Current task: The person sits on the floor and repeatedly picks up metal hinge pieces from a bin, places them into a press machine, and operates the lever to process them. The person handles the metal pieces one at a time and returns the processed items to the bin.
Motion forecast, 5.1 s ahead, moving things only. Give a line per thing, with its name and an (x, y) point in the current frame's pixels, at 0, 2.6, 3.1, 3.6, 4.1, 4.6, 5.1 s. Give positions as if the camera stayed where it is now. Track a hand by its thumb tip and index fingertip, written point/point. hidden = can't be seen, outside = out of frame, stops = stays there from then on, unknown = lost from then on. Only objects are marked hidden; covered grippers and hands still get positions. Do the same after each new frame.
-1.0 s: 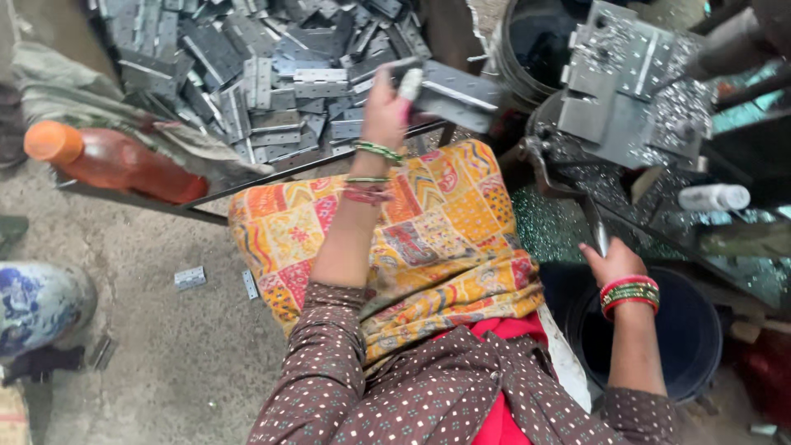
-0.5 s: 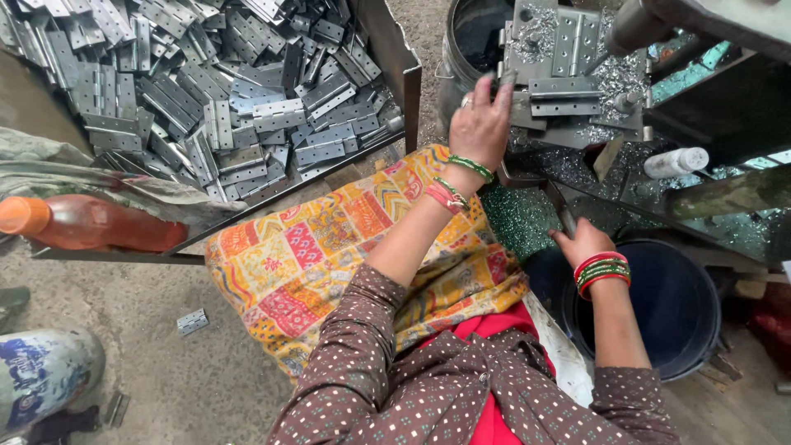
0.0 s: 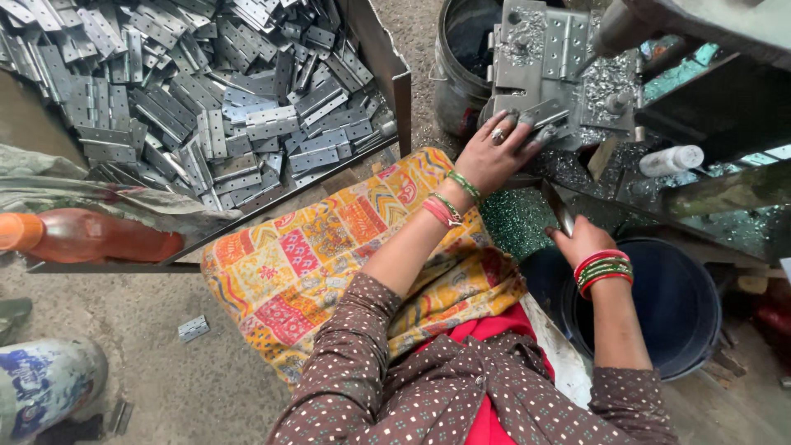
metal press lever handle: (559, 210) hidden hidden (559, 240) (541, 236) (585, 225) (583, 213)
steel butt hinge: (541, 119) hidden hidden (574, 110) (565, 121) (576, 124) (576, 124)
right hand: (550, 232)/(576, 234) (497, 240)/(516, 235) (514, 236)/(534, 236) (540, 251)/(561, 256) (526, 255)/(543, 257) (574, 250)/(601, 260) (573, 241)/(612, 237)

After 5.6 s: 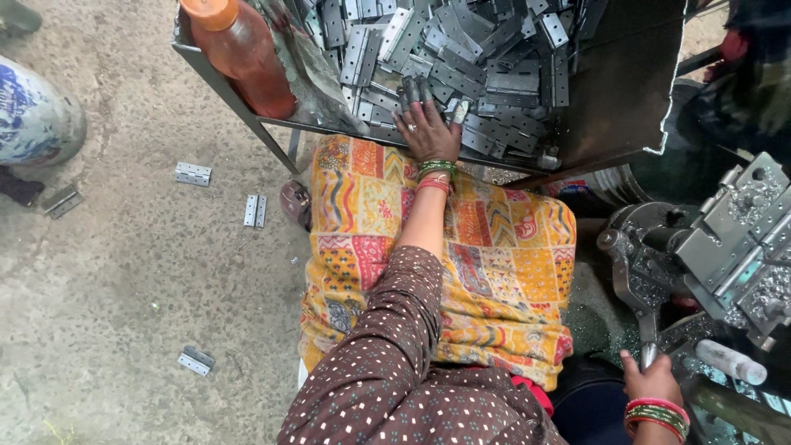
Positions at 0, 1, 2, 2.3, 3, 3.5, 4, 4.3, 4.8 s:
metal press lever handle: (648, 334) (643, 332) (637, 333) (633, 330) (637, 331) (637, 336) (629, 345) (629, 347) (590, 334)
left hand: (457, 114)/(424, 94) (459, 111)/(425, 89) (459, 116)/(428, 88) (455, 118)/(427, 88) (446, 109)/(424, 81) (423, 108)/(398, 85) (640, 258)/(668, 245) (725, 310)/(740, 289) (713, 290)/(720, 273)
right hand: (624, 352)/(651, 368) (622, 350)/(646, 366) (613, 349)/(642, 364) (609, 348)/(639, 363) (610, 347)/(640, 359) (605, 355)/(642, 363) (606, 361)/(629, 370) (608, 358)/(631, 370) (579, 343)/(588, 351)

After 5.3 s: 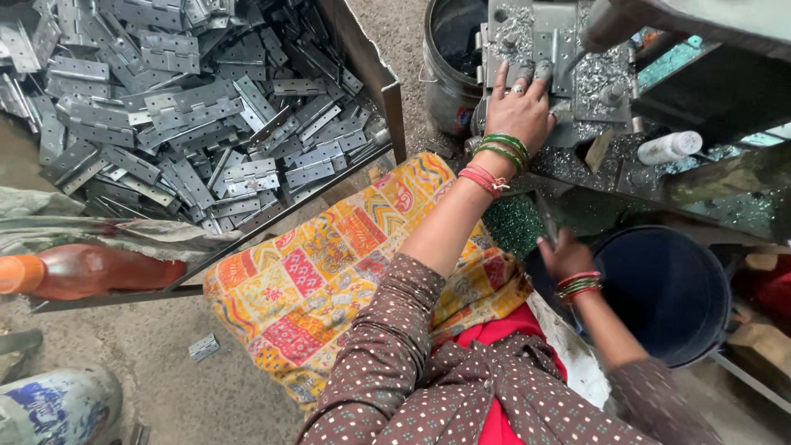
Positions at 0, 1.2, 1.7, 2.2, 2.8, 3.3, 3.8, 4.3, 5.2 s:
metal press lever handle: (546, 220) (555, 213) (555, 207) (557, 212) (547, 215) (543, 219) (550, 221) (561, 208) (538, 216)
steel butt hinge: (554, 62) (551, 123) (546, 91) (556, 106) (551, 95) (553, 93) (557, 77) (555, 66) (551, 39)
left hand: (551, 116)/(541, 90) (546, 163)/(547, 147) (569, 131)/(572, 112) (554, 147)/(548, 116) (547, 132)/(543, 120) (544, 134)/(542, 122) (548, 116)/(546, 106) (543, 120)/(542, 104) (544, 100)/(541, 97)

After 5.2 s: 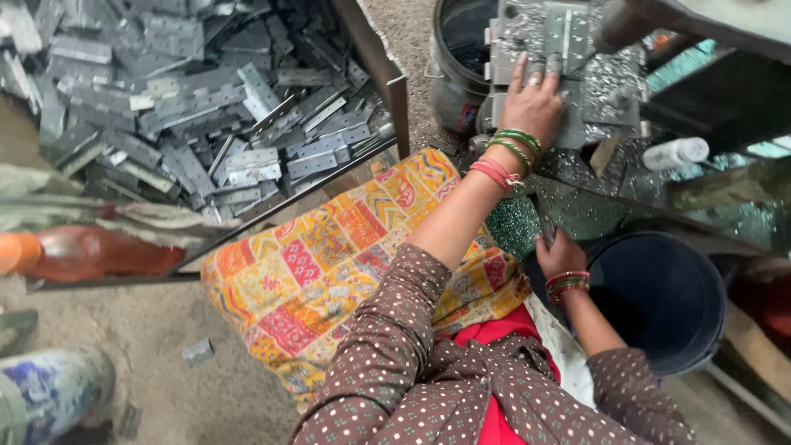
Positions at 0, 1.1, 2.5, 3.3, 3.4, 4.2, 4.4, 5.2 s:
metal press lever handle: (544, 220) (567, 210) (554, 203) (561, 212) (563, 210) (551, 220) (543, 222) (554, 216)
steel butt hinge: (566, 42) hidden (561, 38) (561, 38) (561, 38) (561, 38) (561, 38) (566, 16)
steel butt hinge: hidden (317, 171) (330, 170) (436, 123) (530, 123) (556, 96) (560, 90) (563, 79)
left hand: (556, 103)/(553, 99) (262, 163)/(250, 148) (351, 186)/(316, 155) (421, 153)/(433, 130) (525, 165)/(535, 145) (544, 132)/(539, 123) (543, 136)/(542, 123) (551, 122)/(547, 110)
right hand: (541, 237)/(557, 239) (556, 231)/(569, 234) (544, 224)/(562, 228) (551, 230)/(575, 232) (551, 230)/(576, 233) (542, 239)/(559, 241) (534, 241)/(549, 243) (544, 236)/(564, 235)

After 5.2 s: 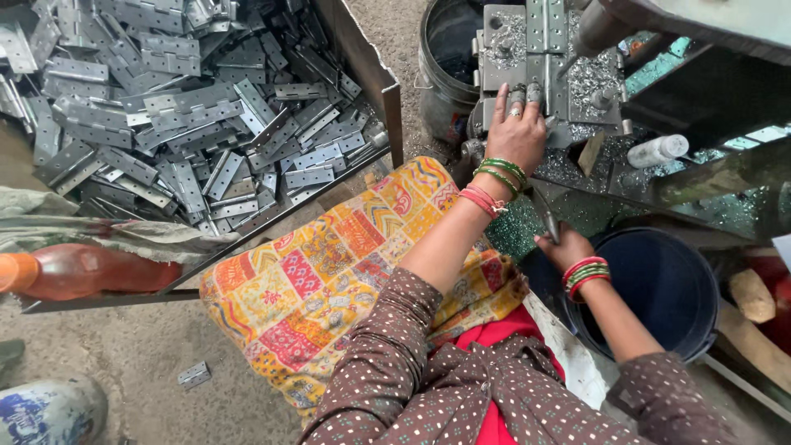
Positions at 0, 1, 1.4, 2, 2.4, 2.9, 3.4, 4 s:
steel butt hinge: (546, 85) (544, 70) (544, 71) (544, 62) (564, 141) (531, 94) (545, 112) (546, 103)
left hand: (537, 126)/(533, 114) (533, 116)/(531, 106) (540, 113)/(536, 105) (541, 114)/(534, 108) (558, 165)/(561, 154) (523, 117)/(527, 84) (544, 150)/(537, 125) (542, 136)/(536, 125)

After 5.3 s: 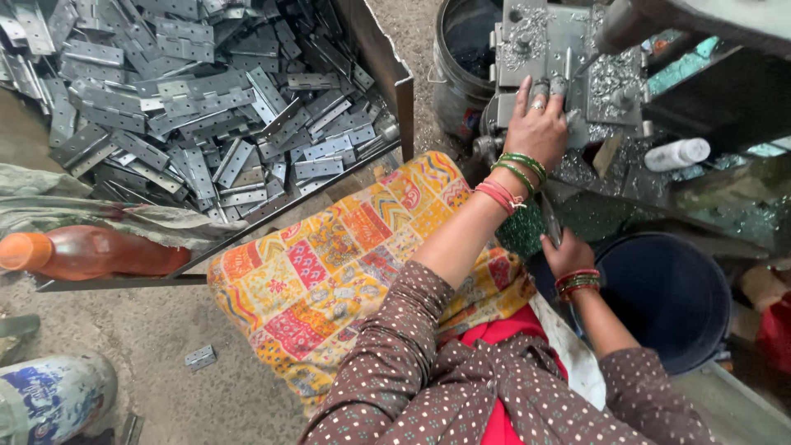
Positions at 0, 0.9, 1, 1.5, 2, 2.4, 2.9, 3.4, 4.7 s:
metal press lever handle: (550, 220) (550, 211) (561, 211) (550, 214) (557, 203) (548, 199) (552, 199) (558, 199) (567, 197)
steel butt hinge: (567, 78) (564, 52) (568, 49) (570, 32) (560, 41) stops
left hand: (554, 121)/(552, 110) (560, 106)/(553, 98) (556, 104)/(554, 95) (558, 109)/(558, 106) (466, 219)/(473, 196) (477, 208)/(487, 186) (444, 181)/(445, 157) (429, 167)/(424, 137) (277, 145)/(266, 132)
right hand: (541, 233)/(557, 235) (543, 228)/(560, 228) (549, 231)/(568, 234) (541, 232)/(559, 231) (553, 223)/(582, 218) (545, 224)/(577, 219) (550, 224)/(579, 220) (556, 224)/(586, 221) (566, 218)/(589, 223)

